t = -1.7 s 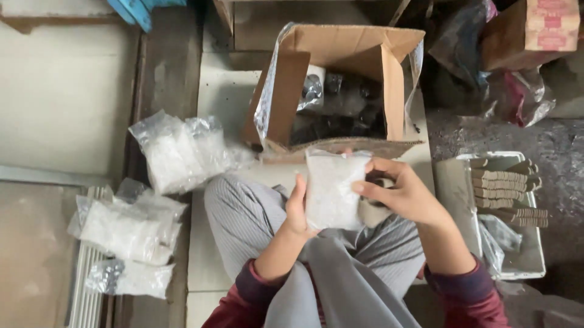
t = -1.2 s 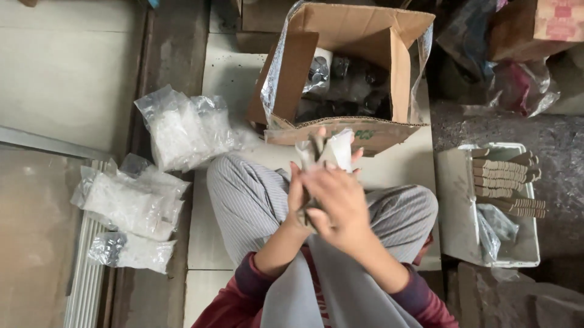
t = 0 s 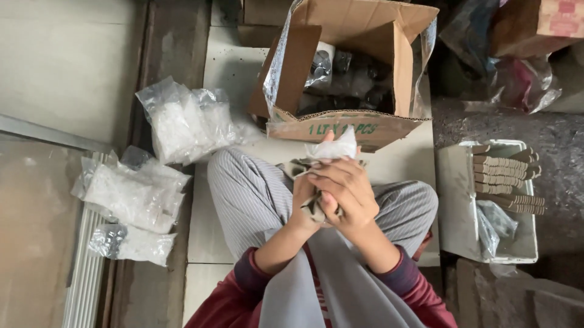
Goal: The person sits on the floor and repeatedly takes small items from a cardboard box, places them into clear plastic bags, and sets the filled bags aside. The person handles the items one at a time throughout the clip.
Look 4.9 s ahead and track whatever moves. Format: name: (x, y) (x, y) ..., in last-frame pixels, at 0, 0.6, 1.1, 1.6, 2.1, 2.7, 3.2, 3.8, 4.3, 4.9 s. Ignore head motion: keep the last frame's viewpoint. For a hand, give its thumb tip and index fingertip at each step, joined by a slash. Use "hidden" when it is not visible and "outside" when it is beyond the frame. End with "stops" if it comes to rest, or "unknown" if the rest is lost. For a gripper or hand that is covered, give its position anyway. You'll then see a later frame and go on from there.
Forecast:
clear plastic bag of white granules: (330, 159) (327, 194) (330, 193) (338, 196) (343, 204) (340, 214) (340, 201) (347, 198) (336, 195) (335, 177)
olive-gray cloth rag: (312, 190) (344, 182) (350, 181) (368, 177) (354, 185) (336, 180) (393, 179) (372, 182) (356, 167) (379, 147)
left hand: (307, 165)/(324, 138) (316, 176)/(326, 208) (313, 181)/(324, 207) (313, 186)/(351, 183) (331, 196)/(321, 150) (342, 191)/(344, 197) (325, 190)/(318, 153) (352, 221)/(328, 146) (344, 199)/(341, 179) (311, 154)/(333, 147)
right hand: (321, 194)/(310, 180) (354, 172)/(344, 166) (356, 167)/(352, 168) (378, 162)/(372, 163) (367, 181)/(353, 187) (342, 178)/(336, 185) (418, 115)/(400, 135) (370, 128)/(363, 147) (352, 156)/(361, 142) (405, 154)/(380, 121)

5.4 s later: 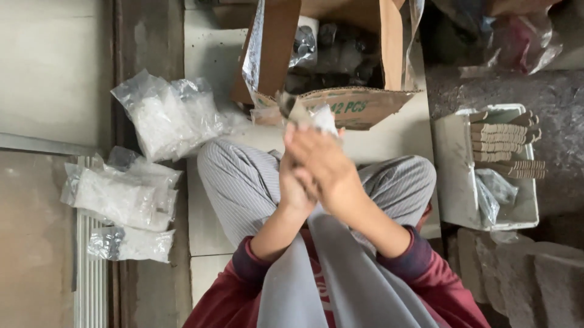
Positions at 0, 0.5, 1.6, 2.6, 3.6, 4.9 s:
clear plastic bag of white granules: (318, 137) (296, 135) (317, 165) (321, 146) (337, 200) (298, 164)
olive-gray cloth rag: (297, 118) (325, 145) (394, 204) (297, 170) (352, 141) (308, 147)
left hand: (281, 135)/(303, 124) (279, 136)/(301, 118) (291, 139)/(331, 123) (295, 139)/(310, 109) (332, 174)/(346, 172) (283, 137)/(327, 120)
right hand: (293, 172)/(287, 141) (338, 142)/(327, 112) (438, 211)/(412, 182) (298, 208)/(290, 190) (346, 112)/(334, 130) (296, 219)/(283, 165)

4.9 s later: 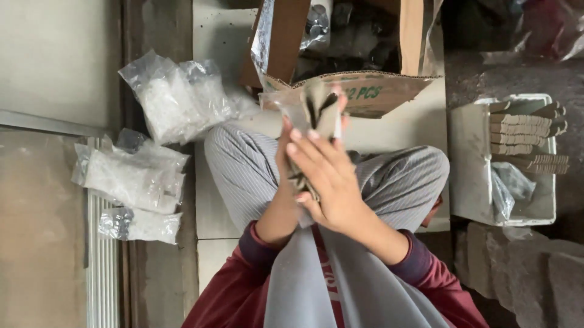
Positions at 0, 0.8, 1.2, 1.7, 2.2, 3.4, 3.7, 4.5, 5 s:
clear plastic bag of white granules: (306, 146) (298, 134) (301, 122) (334, 178) (329, 181) (336, 171) (323, 189) (322, 159) (318, 156)
olive-gray cloth rag: (318, 128) (342, 180) (351, 182) (353, 191) (353, 197) (389, 165) (332, 158) (331, 163) (333, 170)
left hand: (292, 117)/(339, 101) (257, 105)/(287, 90) (279, 91)/(286, 84) (342, 167)/(333, 182) (322, 179)/(321, 177) (317, 162)/(336, 154) (329, 166)/(345, 163) (313, 145)/(331, 108) (312, 135)/(317, 81)
right hand: (301, 202)/(291, 146) (317, 186)/(339, 162) (327, 171)/(334, 172) (328, 179)/(341, 182) (333, 183)/(340, 191) (389, 192)/(420, 116) (333, 195)/(327, 174) (329, 185)/(330, 183) (323, 168)/(342, 171)

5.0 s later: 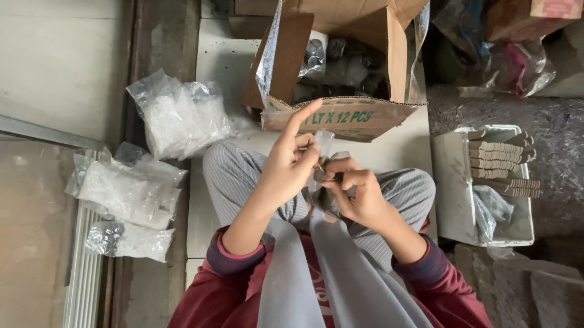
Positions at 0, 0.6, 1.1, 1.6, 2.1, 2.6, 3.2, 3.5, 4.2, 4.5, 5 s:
clear plastic bag of white granules: (319, 169) (321, 181) (305, 197) (305, 200) (309, 204) (305, 203) (316, 211) (313, 204) (317, 211) (317, 213) (322, 223)
olive-gray cloth rag: (332, 182) (335, 175) (339, 190) (334, 182) (344, 195) (342, 192) (349, 179) (340, 185) (346, 195) (345, 189) (352, 187)
left hand: (314, 148)/(320, 102) (324, 167)/(327, 152) (316, 165)/(313, 175) (320, 168)/(305, 186) (319, 168)/(305, 192) (320, 165)/(311, 187) (330, 166)/(319, 199) (318, 168)/(312, 193) (324, 172)/(327, 190) (329, 177)/(327, 196) (346, 193)/(336, 203)
right hand: (323, 181)/(341, 182) (330, 161)/(344, 149) (331, 180)/(334, 145) (322, 187)/(329, 141) (338, 186)/(336, 167) (334, 212)/(328, 173) (355, 189)/(357, 160) (351, 191)/(342, 157) (358, 198)/(332, 173) (348, 197)/(341, 159) (333, 195)/(329, 156)

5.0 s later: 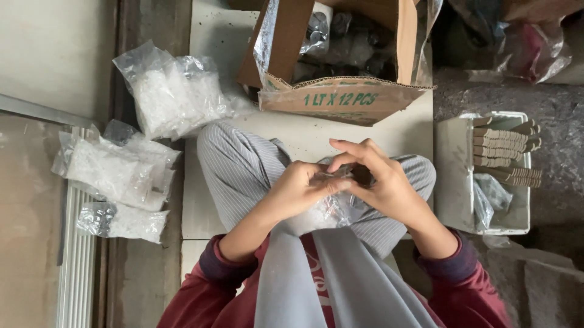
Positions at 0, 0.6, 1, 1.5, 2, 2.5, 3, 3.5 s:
clear plastic bag of white granules: (321, 210) (325, 194) (307, 169) (234, 142) (102, 215) (131, 212) (135, 228) (135, 228)
olive-gray cloth rag: (356, 175) (364, 149) (334, 184) (263, 197) (191, 202) (204, 194) (259, 149) hidden
open cardboard box: (340, 47) (340, 47) (340, 47) (340, 47) (340, 47) (340, 47) (340, 47) (342, 65)
left hand: (349, 181)/(338, 191) (330, 168)/(333, 177) (276, 127)/(300, 125) (199, 175)/(186, 157) (96, 242)/(88, 240) (126, 235)/(98, 248) (214, 152)/(212, 148) (332, 94)/(338, 89)
right hand: (334, 182)/(332, 141) (371, 147)/(366, 126) (330, 185)/(322, 172) (242, 169)/(246, 173) (112, 238)/(95, 211) (140, 217)/(136, 213) (274, 127)/(268, 144) (376, 64)/(375, 56)

